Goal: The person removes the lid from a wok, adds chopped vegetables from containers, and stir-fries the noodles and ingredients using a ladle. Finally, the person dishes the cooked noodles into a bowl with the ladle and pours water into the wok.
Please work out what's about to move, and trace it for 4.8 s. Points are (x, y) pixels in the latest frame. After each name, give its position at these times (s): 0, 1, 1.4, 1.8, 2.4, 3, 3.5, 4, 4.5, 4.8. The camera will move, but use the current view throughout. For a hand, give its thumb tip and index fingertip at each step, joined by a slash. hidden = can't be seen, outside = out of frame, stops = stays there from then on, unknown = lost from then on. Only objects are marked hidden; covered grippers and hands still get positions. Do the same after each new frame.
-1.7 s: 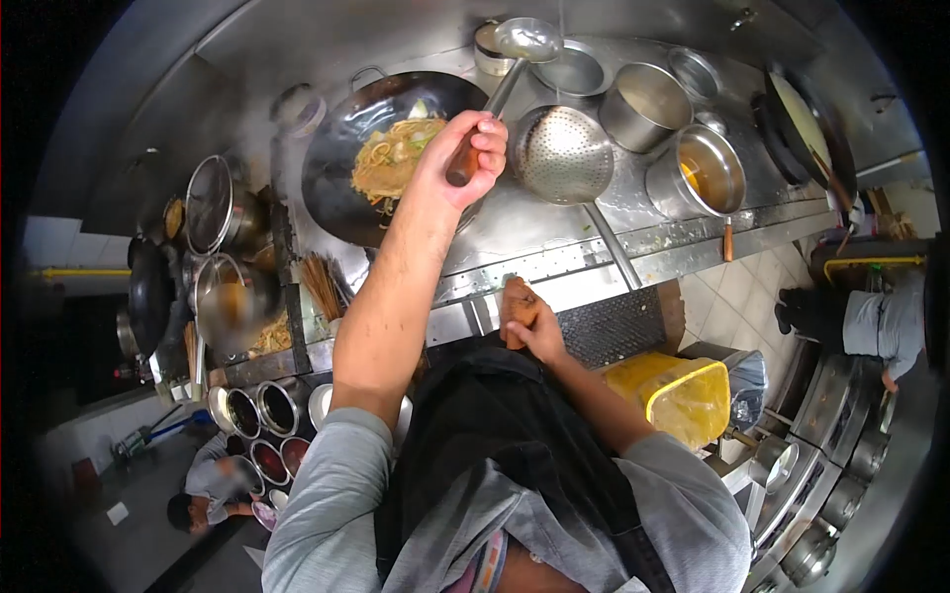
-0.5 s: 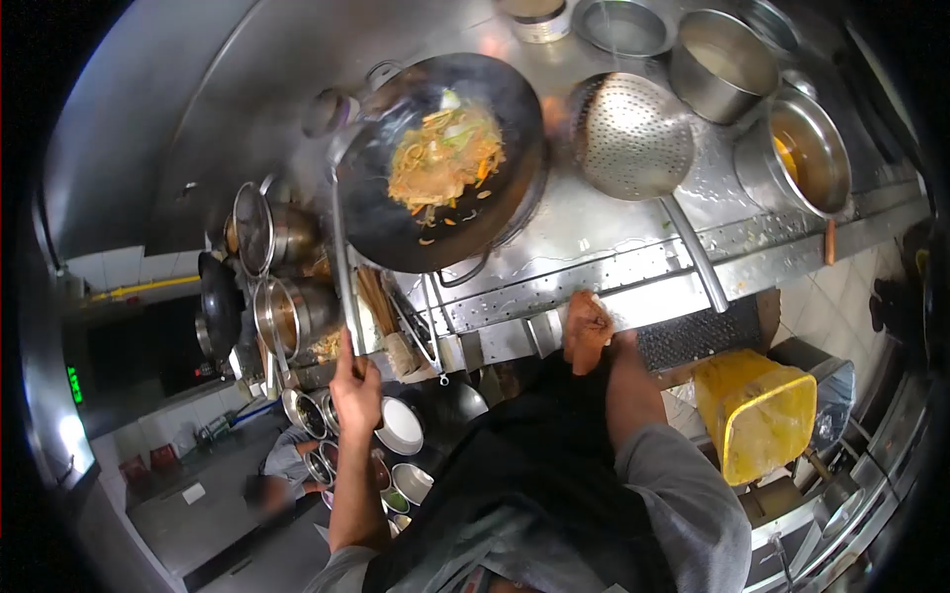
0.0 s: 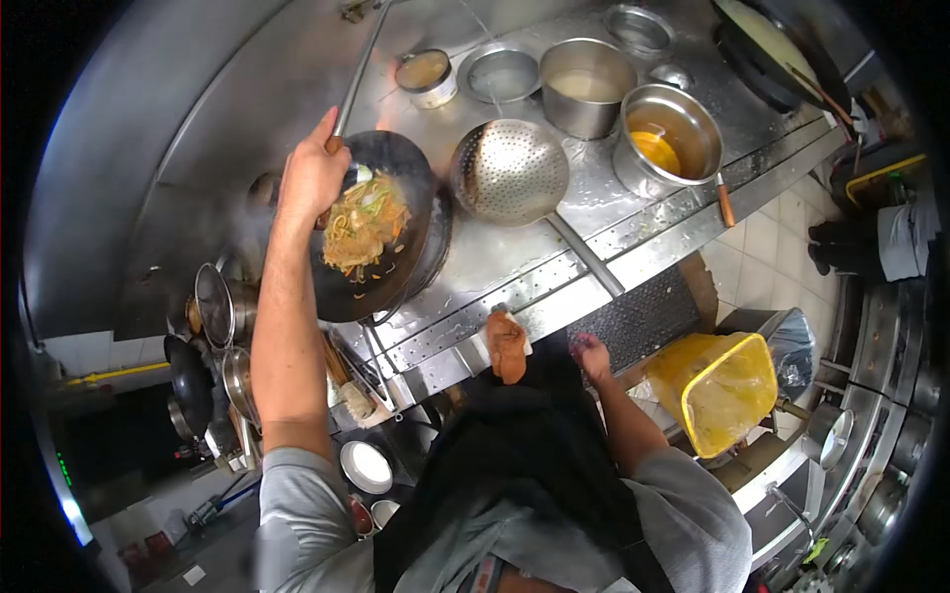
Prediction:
long-handled steel ladle: (364, 59) (294, 331) (322, 349) (322, 393) (333, 387) (337, 372) (308, 361) (323, 375) (311, 381) (331, 356)
black two-handled wok: (361, 227) (361, 227) (361, 227) (361, 233) (361, 240) (367, 255) (359, 227) (362, 236) (365, 261) (369, 255)
orange cloth: (506, 345) (471, 329) (403, 299) (411, 307) (415, 314) (440, 345) (410, 292) (417, 301) (436, 345) (444, 346)
left hand: (337, 155)/(331, 115) (286, 414)/(277, 383) (354, 421)/(337, 397) (335, 482)/(323, 447) (352, 478)/(332, 447) (363, 459)/(341, 431) (332, 437)/(314, 407) (334, 479)/(318, 443) (332, 488)/(315, 456) (357, 443)/(337, 416)
right hand: (573, 345)/(575, 334) (461, 327)/(444, 327) (379, 298)/(380, 313) (392, 309)/(385, 317) (399, 326)/(394, 327) (421, 356)/(416, 355) (389, 297)/(388, 299) (387, 298)/(380, 307) (412, 356)/(406, 352) (426, 358)/(420, 354)

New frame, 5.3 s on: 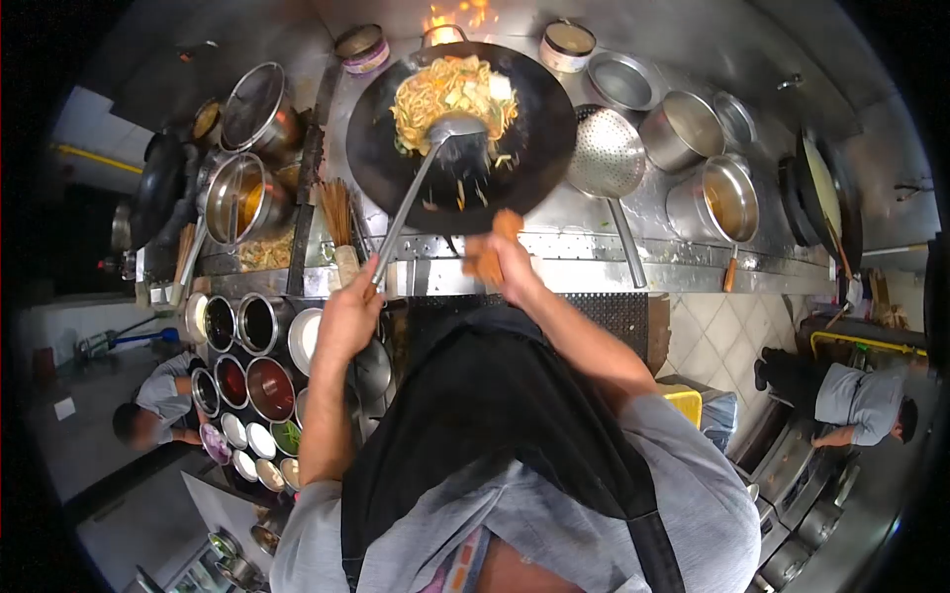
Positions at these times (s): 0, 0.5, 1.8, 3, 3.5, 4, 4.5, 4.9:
long-handled steel ladle: (410, 194) (385, 210) (390, 217) (395, 188) (396, 181) (397, 183) (399, 113) (388, 174)
black two-handled wok: (462, 136) (456, 112) (454, 122) (457, 119) (454, 106) (465, 147) (455, 113) (457, 111)
orange cloth: (494, 248) (480, 189) (476, 197) (483, 195) (481, 186) (498, 265) (481, 188) (481, 188)
left hand: (381, 299)/(373, 259) (325, 338)/(324, 287) (327, 332)/(329, 290) (345, 299)/(340, 259) (381, 272)/(373, 239) (359, 293)/(354, 251) (377, 195)/(368, 168) (340, 260)/(341, 223)
right hand: (487, 241)/(476, 237) (473, 181)/(465, 184) (472, 185)/(460, 188) (477, 184)/(470, 184) (476, 178)/(465, 179) (491, 253)/(480, 247) (474, 176)/(463, 180) (476, 177)/(463, 180)

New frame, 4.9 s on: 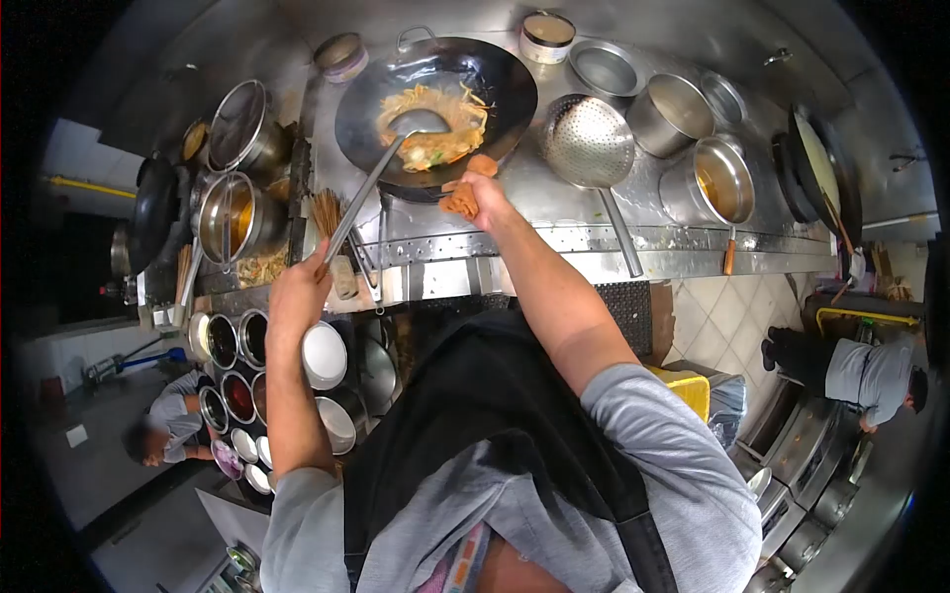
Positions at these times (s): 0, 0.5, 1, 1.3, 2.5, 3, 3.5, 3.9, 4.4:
long-handled steel ladle: (370, 184) (383, 169) (375, 227) (389, 209) (400, 212) (410, 126) (352, 215) (378, 222) (385, 217)
black two-handled wok: (436, 113) (433, 115) (439, 128) (443, 140) (437, 111) (434, 109) (434, 121) (442, 149) (441, 146)
orange cloth: (468, 188) (467, 190) (466, 204) (479, 249) (465, 189) (465, 188) (467, 196) (481, 266) (482, 262)
left hand: (329, 272)/(328, 236) (358, 256)/(348, 225) (318, 345)/(315, 300) (362, 313)/(352, 275) (365, 308)/(358, 272) (391, 200)/(383, 173) (289, 318)/(292, 277) (352, 322)/(340, 287) (358, 324)/(346, 286)
right hand: (461, 177)/(448, 182) (459, 179)/(448, 184) (461, 192)/(452, 192) (471, 242)/(460, 240) (457, 181)/(448, 183) (456, 180)/(447, 186) (456, 184)/(445, 187) (474, 260)/(462, 255) (473, 255)/(462, 252)

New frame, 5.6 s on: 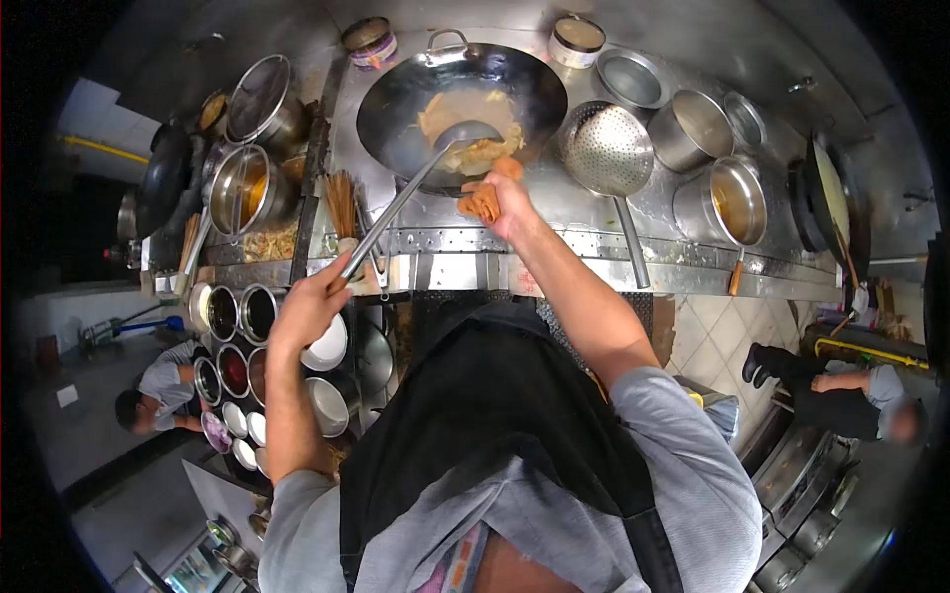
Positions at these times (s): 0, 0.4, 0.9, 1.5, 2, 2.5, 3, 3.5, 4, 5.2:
long-handled steel ladle: (404, 196) (385, 211) (384, 224) (385, 211) (396, 112) (399, 176) (400, 210) (393, 218) (366, 181) (397, 203)
black two-handled wok: (462, 117) (465, 126) (457, 134) (458, 115) (456, 102) (455, 101) (460, 121) (460, 122) (459, 112) (468, 145)
orange cloth: (488, 191) (497, 213) (501, 230) (495, 196) (489, 182) (486, 182) (486, 217) (483, 214) (485, 189) (502, 262)
left hand: (346, 296)/(346, 254) (324, 336)/(320, 292) (336, 344)/(330, 298) (336, 318)/(332, 276) (387, 184)/(375, 161) (336, 248)/(346, 214) (359, 309)/(355, 269) (350, 321)/(345, 282) (330, 279)/(323, 241) (351, 320)/(344, 276)
right hand: (483, 180)/(467, 185) (489, 200)/(480, 203) (497, 220)/(486, 220) (488, 185)/(476, 189) (480, 174)/(470, 176) (479, 174)/(467, 178) (480, 208)/(470, 205) (477, 205)/(465, 206) (478, 181)/(468, 184) (495, 255)/(481, 249)

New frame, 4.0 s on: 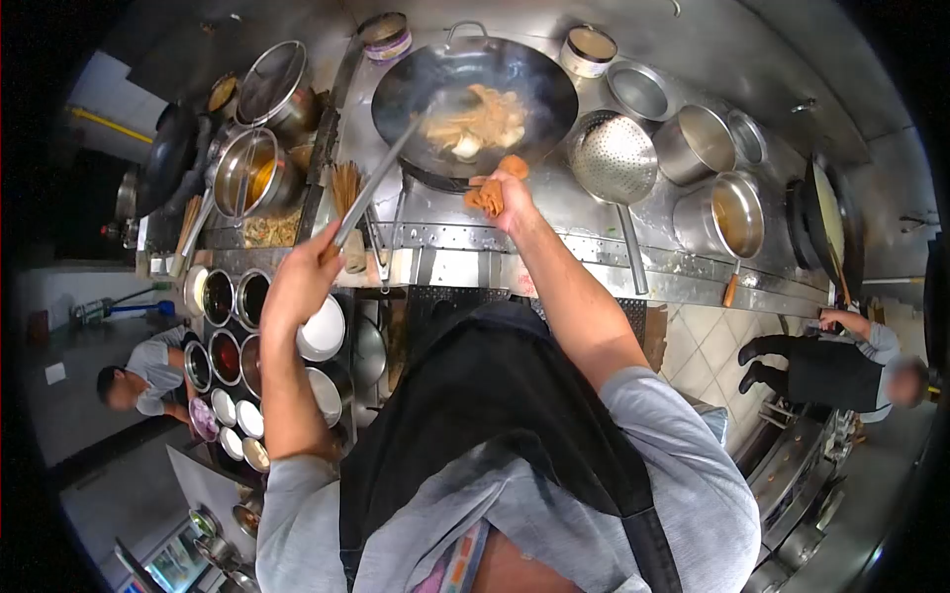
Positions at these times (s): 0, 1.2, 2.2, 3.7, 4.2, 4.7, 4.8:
long-handled steel ladle: (383, 168) (412, 192) (403, 217) (413, 191) stops
black two-handled wok: (475, 110) (482, 142) (488, 143) (479, 98) stops
orange cloth: (494, 187) (508, 260) (516, 260) (567, 337) (564, 321) (564, 327) (564, 329)
left hand: (340, 263)/(335, 224) (358, 306)/(354, 261) (358, 314)/(356, 268) (388, 283)/(385, 269) (389, 286)/(377, 256) (389, 287)/(387, 275) (390, 287)/(388, 275)
right hand: (488, 179)/(478, 181) (502, 252)/(487, 246) (511, 253)/(495, 251) (586, 317)/(562, 329) (587, 299)/(562, 303) (581, 306)/(556, 310) (582, 308)/(557, 315)

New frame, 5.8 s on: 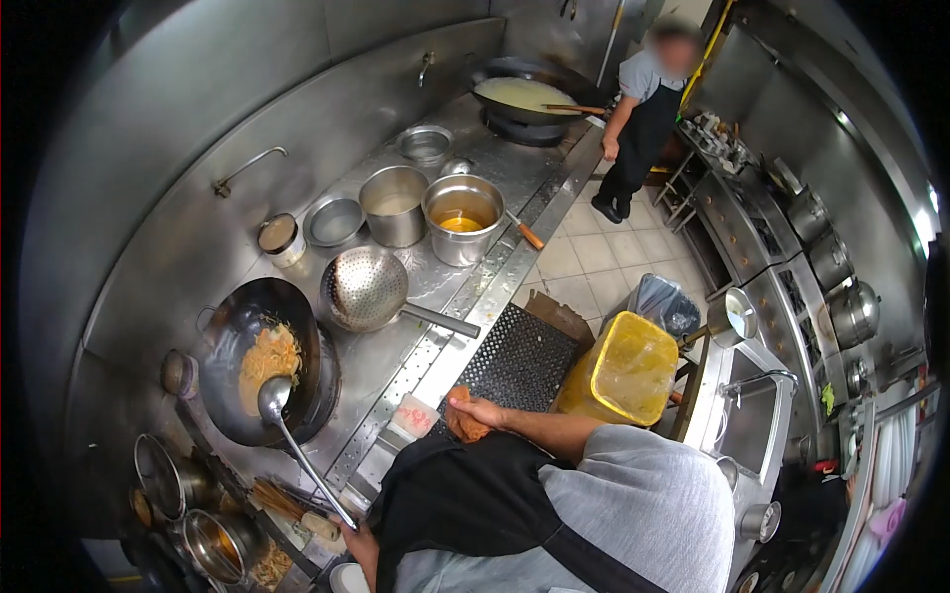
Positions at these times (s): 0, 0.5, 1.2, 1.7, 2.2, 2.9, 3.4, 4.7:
long-handled steel ladle: (301, 460) (291, 462) (262, 402) (273, 488) (284, 491) (265, 463) (274, 466) (292, 458)
black two-handled wok: (260, 362) (260, 362) (258, 366) (268, 377) (276, 384) (263, 371) (266, 372) (276, 383)
orange cloth: (465, 418) (455, 412) (319, 402) (326, 421) (347, 422) (321, 404) (325, 401) (360, 426)
left hand: (359, 520)/(349, 515) (356, 519)/(351, 517) (288, 458)/(266, 440) (309, 582)/(286, 554) (337, 570)/(305, 549) (307, 531)/(285, 514) (322, 530)/(298, 512) (337, 526)/(310, 508)
right hand: (452, 397)/(450, 413) (441, 402)/(440, 411) (304, 394)/(308, 409) (314, 416)/(311, 419) (338, 424)/(334, 426) (312, 403)/(310, 407) (313, 399)/(311, 404) (350, 429)/(345, 433)

